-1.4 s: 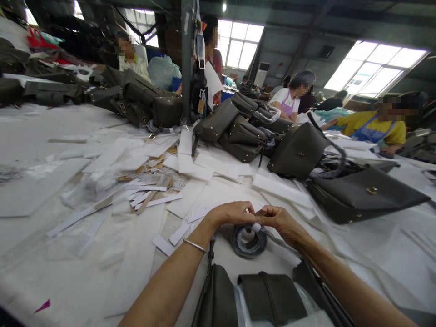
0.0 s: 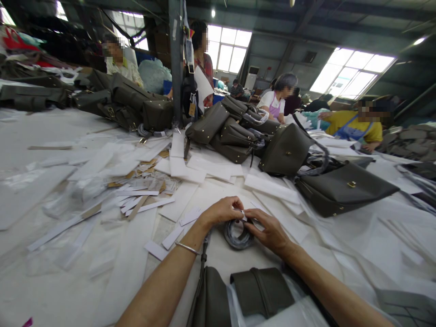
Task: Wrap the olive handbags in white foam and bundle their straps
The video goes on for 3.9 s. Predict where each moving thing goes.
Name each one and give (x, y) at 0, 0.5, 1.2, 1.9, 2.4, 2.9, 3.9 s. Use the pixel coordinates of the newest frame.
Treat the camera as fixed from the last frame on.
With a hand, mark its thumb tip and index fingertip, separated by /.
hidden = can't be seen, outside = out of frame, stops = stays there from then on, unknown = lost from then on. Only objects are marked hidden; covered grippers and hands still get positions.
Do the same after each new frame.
left hand: (242, 217)/(243, 211) (240, 217)/(242, 212) (251, 217)/(244, 210) (251, 218)/(244, 210) (246, 210)/(243, 210) (246, 209)/(243, 211) (241, 217)/(241, 212)
right hand: (248, 223)/(244, 216) (252, 215)/(249, 213) unknown

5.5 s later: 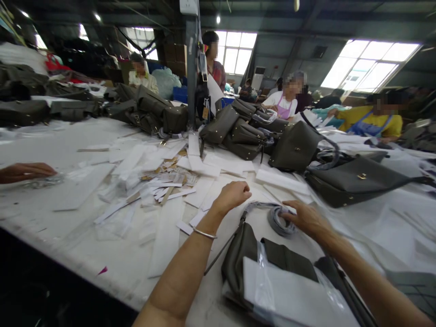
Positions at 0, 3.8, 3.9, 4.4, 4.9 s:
olive handbag wrapped in white foam: (286, 277) hidden hidden (298, 298) (298, 298)
olive handbag with gold clasp: hidden (262, 219) (265, 220) (260, 195) (247, 160)
brown hang tag: hidden (191, 179) (183, 182) (178, 201) (172, 205)
left hand: (248, 195)/(248, 193) (192, 165)/(191, 170) (189, 169)/(188, 173) (184, 188)/(182, 188) (185, 188)/(183, 192)
right hand: (285, 214)/(282, 203) (259, 275)/(249, 256) (241, 274)/(233, 259) (265, 184)/(263, 186) (275, 127)/(283, 127)

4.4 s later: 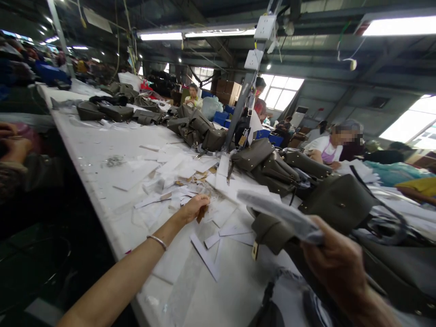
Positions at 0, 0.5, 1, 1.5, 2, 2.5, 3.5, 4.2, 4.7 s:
olive handbag with gold clasp: (290, 241) (277, 197) (272, 204) stops
brown hang tag: (202, 213) (196, 216) (213, 220) (244, 254) (282, 313) outside outside outside (297, 323)
left hand: (211, 203)/(208, 203) (212, 204)/(208, 207) (223, 207)/(222, 212) (263, 242)/(259, 249) (309, 293)/(291, 302) outside (273, 285)/(275, 290) (262, 277)/(264, 284) (270, 275)/(265, 281)
right hand: (302, 230)/(298, 232) (317, 172)/(326, 175) (250, 220)/(247, 219) (261, 255)/(256, 248) (353, 317)/(335, 311) outside (322, 317)/(323, 321) (279, 298)/(277, 298) (296, 313)/(274, 279)

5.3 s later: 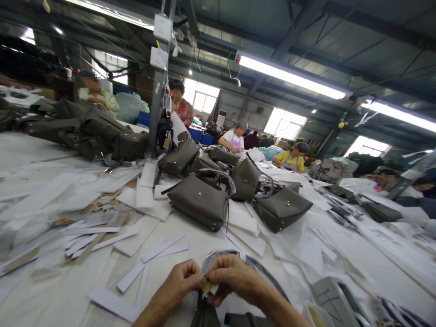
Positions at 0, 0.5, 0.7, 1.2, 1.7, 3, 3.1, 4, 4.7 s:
olive handbag wrapped in white foam: (232, 321) (232, 321) (232, 321) (232, 321) (232, 321) (232, 321) (232, 321) outside outside
coiled plastic-wrapped strap: (244, 270) (244, 270) (244, 270) (244, 270) (244, 270) (244, 270) (244, 270) (272, 218) (248, 265)
brown hang tag: (207, 286) (199, 271) (196, 273) (194, 271) (193, 270) (181, 315) (181, 315) hidden hidden
left hand: (206, 274)/(195, 280) (199, 260)/(196, 269) (200, 263)/(196, 269) (203, 270)/(204, 272) (199, 271)/(197, 268) (198, 266)/(192, 269) (201, 268)/(195, 266) (224, 260)/(222, 247) (289, 324)/(282, 312)
right hand: (209, 285)/(205, 279) (202, 271)/(204, 280) (197, 273)/(195, 286) (198, 277)/(205, 276) (197, 264)/(201, 267) outside unknown

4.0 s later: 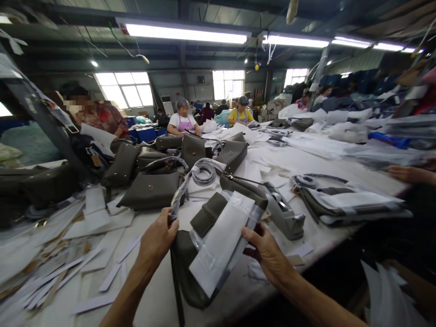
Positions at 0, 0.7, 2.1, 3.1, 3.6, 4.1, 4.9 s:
olive handbag wrapped in white foam: (217, 242) (219, 269) (211, 275) (320, 153) hidden hidden hidden
coiled plastic-wrapped strap: (203, 172) (202, 212) (198, 217) hidden hidden hidden hidden
left hand: (174, 220)/(173, 213) (231, 226)/(230, 222) (234, 257)/(237, 246) unknown
right hand: (245, 228)/(245, 221) (240, 248)/(237, 248) (233, 243)/(235, 246) (357, 147)/(354, 146) unknown

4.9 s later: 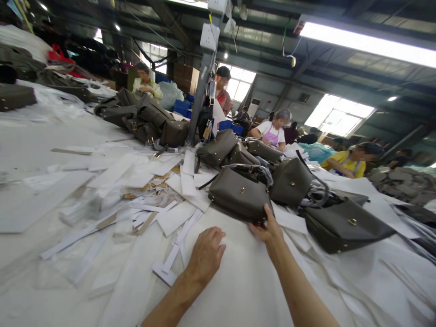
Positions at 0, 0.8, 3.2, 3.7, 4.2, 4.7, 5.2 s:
olive handbag with gold clasp: (240, 196) (271, 242) hidden hidden outside outside outside
white wrapping sheet: hidden hidden hidden (377, 273) outside outside outside
left hand: (219, 246)/(225, 235) (218, 232)/(219, 228) unknown
right hand: (264, 204)/(263, 212) (326, 276)/(330, 276) (345, 305)/(332, 293) (362, 284)/(359, 278) outside outside outside

